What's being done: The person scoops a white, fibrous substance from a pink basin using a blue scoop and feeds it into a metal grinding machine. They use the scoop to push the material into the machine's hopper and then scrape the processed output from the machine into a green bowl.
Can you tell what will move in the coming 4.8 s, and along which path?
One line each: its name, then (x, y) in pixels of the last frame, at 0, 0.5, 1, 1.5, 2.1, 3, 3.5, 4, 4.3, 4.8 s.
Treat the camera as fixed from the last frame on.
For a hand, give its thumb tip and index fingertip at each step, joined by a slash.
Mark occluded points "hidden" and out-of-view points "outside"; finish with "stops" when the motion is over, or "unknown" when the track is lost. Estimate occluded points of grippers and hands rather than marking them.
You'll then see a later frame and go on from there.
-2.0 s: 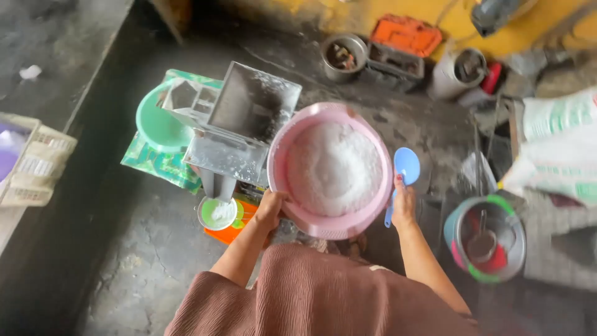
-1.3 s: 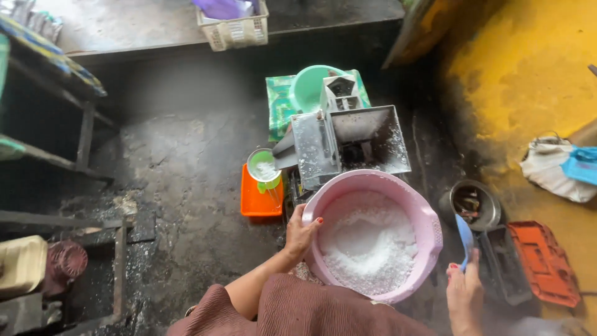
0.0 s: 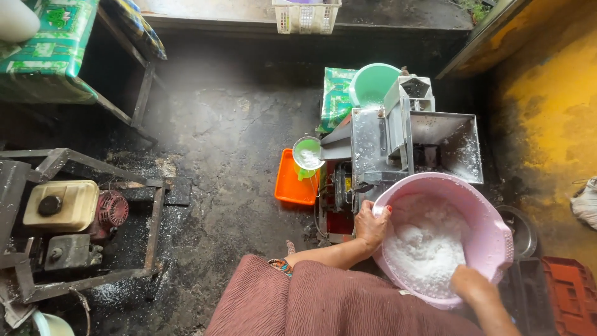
pink plastic basin: (440, 240) (444, 239) (447, 237) (448, 232) (442, 234) (442, 229) (446, 231) stops
blue plastic scoop: (427, 242) (443, 258) (461, 214) (448, 281) (435, 255) (467, 159) (420, 248) (479, 199) (444, 151) (435, 224)
left hand: (389, 206)/(378, 209) (391, 204)/(379, 207) (399, 205)/(384, 209) (401, 203)/(386, 206) (399, 202)/(383, 205) (401, 197)/(391, 204) (398, 197)/(387, 203) (402, 197)/(389, 202) (401, 195)/(388, 202) (405, 196)/(394, 202)
right hand: (462, 285)/(459, 281) (441, 267)/(443, 254) (469, 237)/(467, 223) (452, 278)/(455, 285) (432, 262)/(429, 262) (487, 192)/(482, 170) (422, 257)/(414, 252) (486, 220)/(479, 216) (468, 175)/(454, 153) (463, 247)/(444, 230)

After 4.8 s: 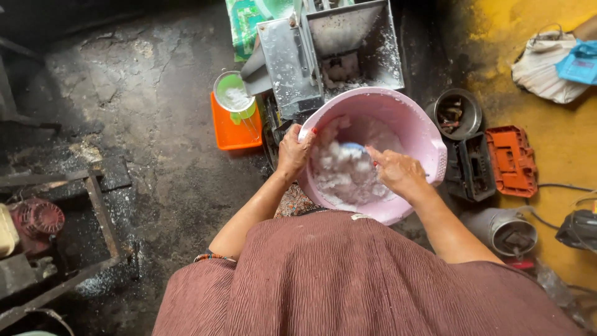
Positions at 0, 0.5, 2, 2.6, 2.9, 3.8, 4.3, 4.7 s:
blue plastic scoop: (358, 150) (376, 166) (363, 175) (399, 108) (354, 51) (375, 186) (405, 136) (360, 62)
right hand: (387, 168)/(369, 154) (375, 169)/(371, 170) (365, 183)/(359, 183) (409, 122)/(397, 117) (379, 86)/(368, 60) (379, 196)/(372, 186) (410, 147)/(401, 128) (385, 90)/(371, 68)

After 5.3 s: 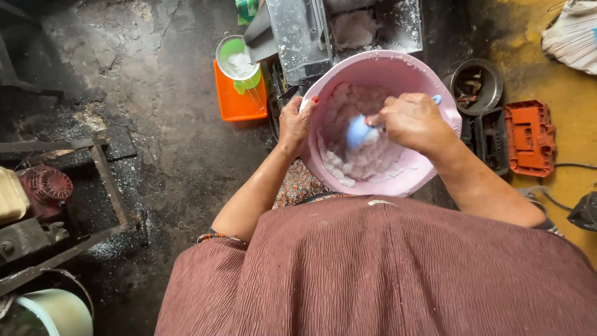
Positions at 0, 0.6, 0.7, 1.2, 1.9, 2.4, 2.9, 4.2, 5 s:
blue plastic scoop: (364, 128) (338, 159) (358, 171) (375, 179) (429, 163) (371, 122) (369, 130) (372, 149) (430, 59)
left hand: (322, 98)/(318, 110) (320, 100)/(316, 110) (321, 101)/(316, 112) (318, 107)/(312, 119) (314, 107)/(308, 119) (319, 105)/(312, 117) (318, 108)/(312, 118) stops
right hand: (379, 123)/(376, 128) (358, 172)/(348, 167) (376, 185)/(365, 180) (402, 203)/(389, 189) (453, 171)/(453, 175) (396, 144)/(387, 131) (390, 130)/(377, 123) (370, 152)/(369, 156) (443, 74)/(436, 78)

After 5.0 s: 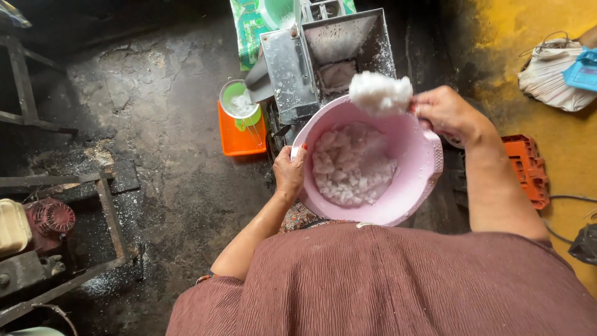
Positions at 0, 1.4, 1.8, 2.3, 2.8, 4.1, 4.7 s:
blue plastic scoop: (403, 102) (398, 115) (366, 62) (358, 139) (369, 189) (370, 117) (378, 172)
left hand: (305, 148)/(301, 154) (303, 155)/(301, 167) (304, 156)/(302, 168) (305, 155)/(303, 164) (303, 161)/(300, 168) (305, 150)/(303, 158) (314, 153)/(310, 160)
right hand: (416, 114)/(410, 118) (412, 122)/(395, 111) (408, 83)/(382, 63) (395, 151)/(377, 135) (372, 196)/(367, 183) (403, 128)/(389, 117) (392, 181)/(382, 167)

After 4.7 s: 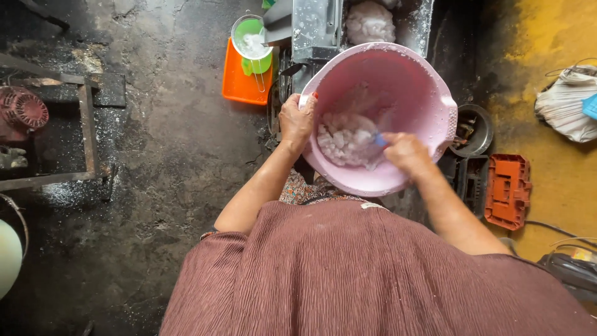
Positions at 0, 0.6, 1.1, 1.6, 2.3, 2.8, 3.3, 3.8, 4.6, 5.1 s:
pink plastic basin: (378, 119) (372, 118) (366, 120) (371, 119) (374, 116) (374, 119) (366, 122) (363, 95) outside outside
blue plastic scoop: (377, 139) (400, 109) (396, 12) (366, 96) (380, 151) (378, 135) (390, 7) (404, 40) outside outside
left hand: (319, 95)/(313, 104) (309, 96)/(305, 104) (306, 98)/(301, 112) (307, 98)/(302, 110) (308, 106)/(304, 118) (308, 109)/(304, 119) (317, 126)/(310, 118) (304, 137)/(294, 112) outside outside
right hand: (389, 152)/(382, 136) (413, 121)/(405, 104) (428, 57)/(417, 21) (393, 117)/(382, 102) (392, 163)/(388, 163) (387, 143)/(381, 134) (418, 49)/(407, 17) (426, 77)/(422, 49) outside outside

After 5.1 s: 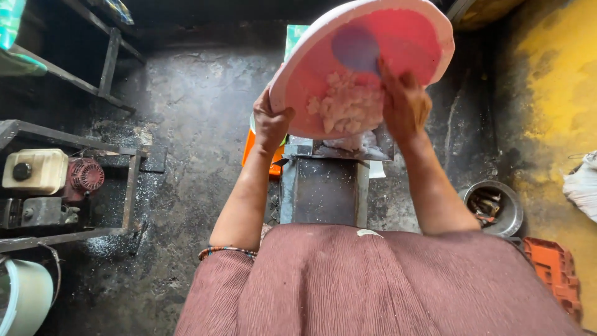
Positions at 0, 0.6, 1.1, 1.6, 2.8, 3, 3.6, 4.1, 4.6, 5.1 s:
pink plastic basin: (361, 67) (358, 70) (357, 76) (358, 81) (365, 83) (363, 79) (368, 73) (369, 73) (374, 75) (373, 69)
blue plastic scoop: (362, 51) (367, 62) (374, 100) (362, 81) (356, 93) (339, 91) (317, 110) (355, 119) (354, 110) (402, 73)
left hand: (290, 112)/(287, 73) (285, 106)/(288, 84) (287, 115)/(287, 83) (286, 123)/(281, 84) (286, 122)/(286, 85) (286, 122)/(286, 86) (293, 114)/(293, 85) (288, 116)/(294, 84) (293, 114)/(294, 85) (292, 111)/(294, 79)
right hand: (387, 82)/(383, 58) (392, 90)/(386, 67) (393, 124)/(386, 106) (383, 112)/(377, 85) (375, 98)/(362, 86) (366, 94)/(351, 77) (341, 112)/(317, 100) (381, 119)/(367, 118) (375, 106)/(366, 100) (420, 102)/(417, 75)

